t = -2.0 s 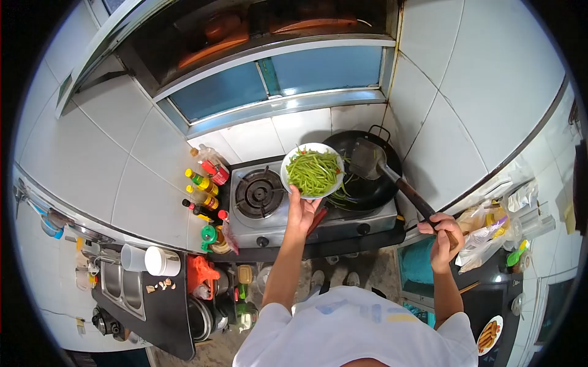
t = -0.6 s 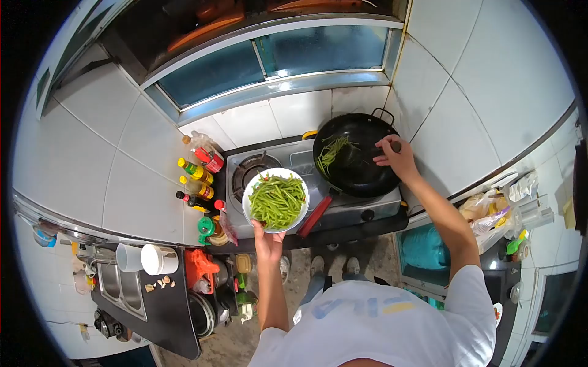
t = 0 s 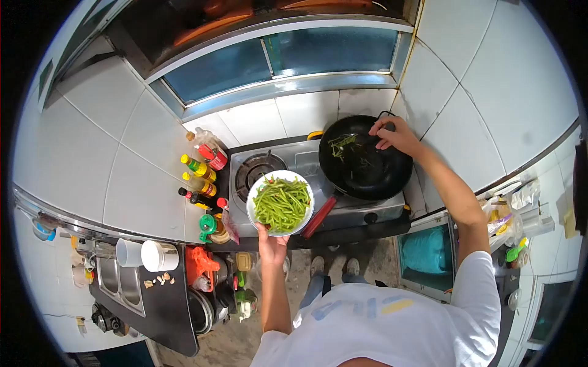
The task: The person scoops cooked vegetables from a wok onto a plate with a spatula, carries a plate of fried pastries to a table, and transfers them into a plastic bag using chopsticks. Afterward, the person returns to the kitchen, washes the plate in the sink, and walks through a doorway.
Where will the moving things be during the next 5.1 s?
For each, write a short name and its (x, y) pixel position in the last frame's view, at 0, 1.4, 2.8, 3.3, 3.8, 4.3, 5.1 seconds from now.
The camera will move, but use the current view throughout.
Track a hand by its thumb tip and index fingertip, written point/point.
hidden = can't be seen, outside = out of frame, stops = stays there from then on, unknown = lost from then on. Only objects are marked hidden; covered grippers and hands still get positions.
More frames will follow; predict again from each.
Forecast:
white plate of green vegetables: hidden (291, 190) (343, 157) (348, 155) (346, 158) (343, 160) (314, 164)
metal spatula with wooden handle: (372, 139) (408, 168) (406, 164) (404, 169) (403, 171) (372, 191) (405, 165)
right hand: (378, 130)/(375, 133) (440, 149)/(434, 153) (458, 210)/(451, 204) (426, 243)/(427, 242) (425, 240)/(429, 240) (408, 251)/(406, 247) (432, 160)/(429, 161)

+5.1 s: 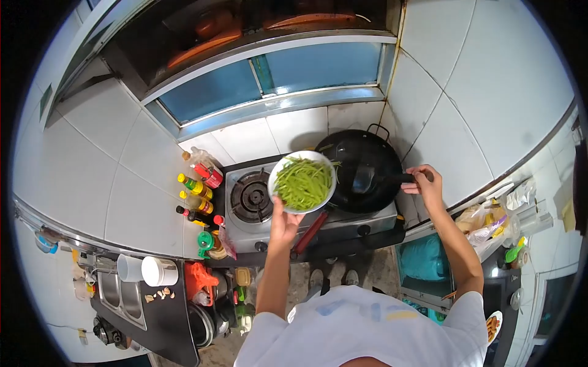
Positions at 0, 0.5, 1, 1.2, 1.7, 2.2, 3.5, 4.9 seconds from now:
white plate of green vegetables: (302, 182) (290, 195) (280, 208) (279, 209) (275, 213) (271, 210) (287, 189) (295, 196)
metal spatula with wooden handle: (390, 178) (369, 166) (364, 168) (374, 163) (371, 149) (349, 178) (336, 155) (397, 184)
right hand: (417, 171)/(414, 172) (394, 151)/(391, 154) (394, 163)/(390, 164) (398, 151)/(394, 153) (381, 131)/(379, 136) (374, 205)/(369, 201) (372, 127)/(369, 132) (474, 227)/(467, 225)

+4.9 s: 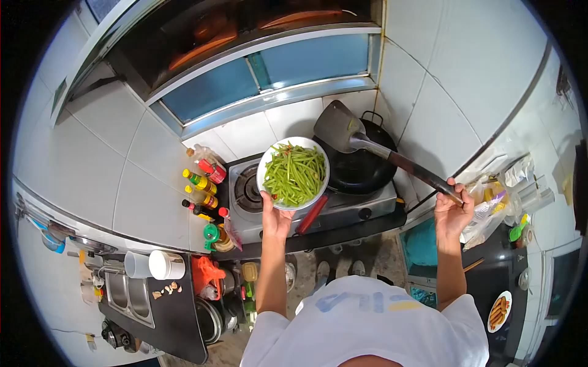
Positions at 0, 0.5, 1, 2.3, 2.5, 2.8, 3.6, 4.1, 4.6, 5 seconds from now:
white plate of green vegetables: (293, 173) (336, 208) (366, 223) (485, 355) (486, 354) stops
metal spatula with wooden handle: (388, 154) (409, 170) (428, 229) hidden hidden outside (472, 293) (461, 291) (492, 327) (487, 362)
pair of wooden chopsticks: (473, 265) (473, 265) (473, 265) (473, 265) (473, 265) (473, 265) (473, 265) (469, 297) (497, 360) outside
left hand: (262, 192)/(279, 179) (305, 222)/(319, 211) (341, 219)/(349, 215) (491, 351)/(486, 351) (495, 347)/(488, 349) outside (479, 337)/(475, 342) (459, 327)/(455, 334) (480, 360)/(472, 366) outside
right hand: (467, 190)/(459, 188) (468, 195)/(459, 194) (480, 284)/(469, 278) unknown

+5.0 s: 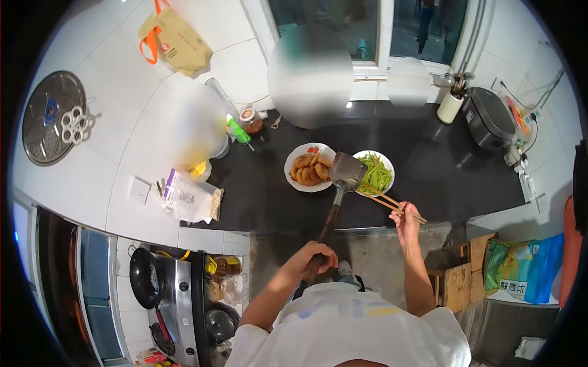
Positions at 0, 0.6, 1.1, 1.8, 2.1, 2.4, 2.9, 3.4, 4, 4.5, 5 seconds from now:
metal spatula with wooden handle: (333, 213) (322, 222) (177, 289) (152, 285) (150, 286) (150, 286) (150, 286) (150, 286) hidden hidden hidden
floral plate of fried pastries: (311, 167) (311, 167) (311, 167) (311, 167) (311, 167) (311, 167) (311, 167) (312, 166) (319, 169) (472, 334) (503, 363)
pair of wooden chopsticks: (392, 204) (398, 194) (312, 199) (256, 231) (274, 238) (300, 245) (367, 237) (386, 264) (387, 280) outside hidden
left hand: (327, 251)/(328, 265) (317, 258)/(319, 268) (198, 302)/(202, 309) (152, 286)/(151, 290) (157, 224)/(149, 212) (154, 204)/(150, 192) (284, 209)/(284, 204) (308, 181)/(304, 176) (301, 184)/(303, 169) (465, 336)/(474, 322) (507, 361)/(506, 357)
right hand: (409, 204)/(402, 204) (411, 197)/(407, 194) (343, 195)/(327, 194) (272, 224)/(261, 227) (296, 235)/(285, 237) (326, 246)/(314, 246) (396, 237)/(379, 237) (413, 274)/(398, 269) (412, 292)/(399, 287) outside unknown

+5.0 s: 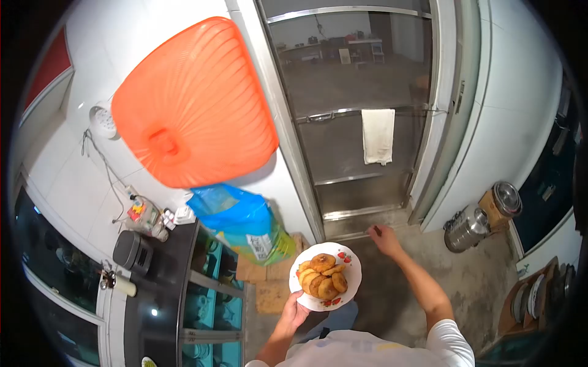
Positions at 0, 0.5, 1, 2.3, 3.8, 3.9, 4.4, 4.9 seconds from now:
floral plate of fried pastries: (325, 276) (335, 150) (335, 146) (376, 141) (508, 152) stops
pair of wooden chopsticks: (377, 230) (332, 106) (350, 101) hidden (532, 186) (533, 190) (538, 144) (512, 130)
metal-framed screen door: (354, 115) (349, 73) (374, 67) (400, 266) hidden hidden hidden hidden
clear plastic bag: hidden hidden hidden (534, 197) (534, 197) (534, 195) (537, 152) (505, 126)
left hand: (301, 291)/(308, 281) (324, 158)/(325, 158) (328, 156)/(323, 157) (364, 137)/(370, 139) (503, 147)/(503, 149) (503, 148)/(503, 152) (523, 138)/(526, 137) (501, 117)/(505, 114)
right hand: (370, 227)/(370, 230) (328, 101)/(328, 110) (354, 101)/(353, 103) (363, 243)/(365, 247) (530, 174)/(531, 177) (531, 179)/(532, 183) (534, 141)/(535, 142) (508, 126)/(510, 125)

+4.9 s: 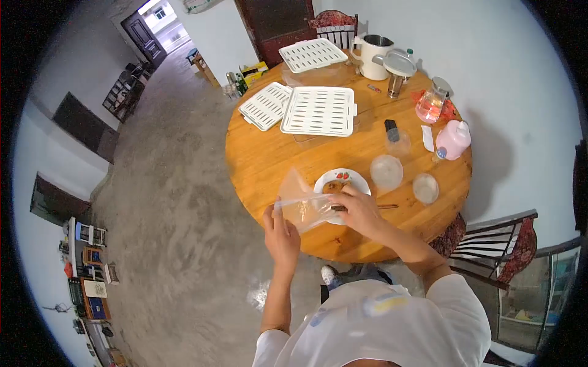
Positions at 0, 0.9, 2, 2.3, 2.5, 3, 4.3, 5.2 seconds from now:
pair of wooden chopsticks: (367, 207) (387, 205) (388, 207) (388, 199) (386, 197) (393, 192) (386, 207) (377, 198)
clear plastic bag: (303, 202) (293, 209) (306, 213) (307, 212) (307, 215) (309, 215) stops
fried pastry: hidden (356, 190) (356, 190) (356, 190) (356, 185) (363, 187) (317, 205) (302, 210)
fried pastry: hidden (353, 199) (353, 199) (353, 199) (353, 199) (353, 199) (353, 199) (337, 201)
left hand: (285, 222)/(275, 199) (291, 220)/(281, 200) (305, 224)/(295, 203) (307, 223)/(296, 201) (307, 225)/(298, 204) (307, 224)/(296, 202) (314, 223)/(316, 202) (315, 227)/(301, 202)
right hand: (341, 209)/(335, 199) (401, 208)/(394, 203) (400, 210)/(393, 208) (400, 196)/(393, 197) (397, 194)/(388, 195) (416, 183)/(404, 187) (400, 202)/(392, 205) (402, 190)/(391, 195)

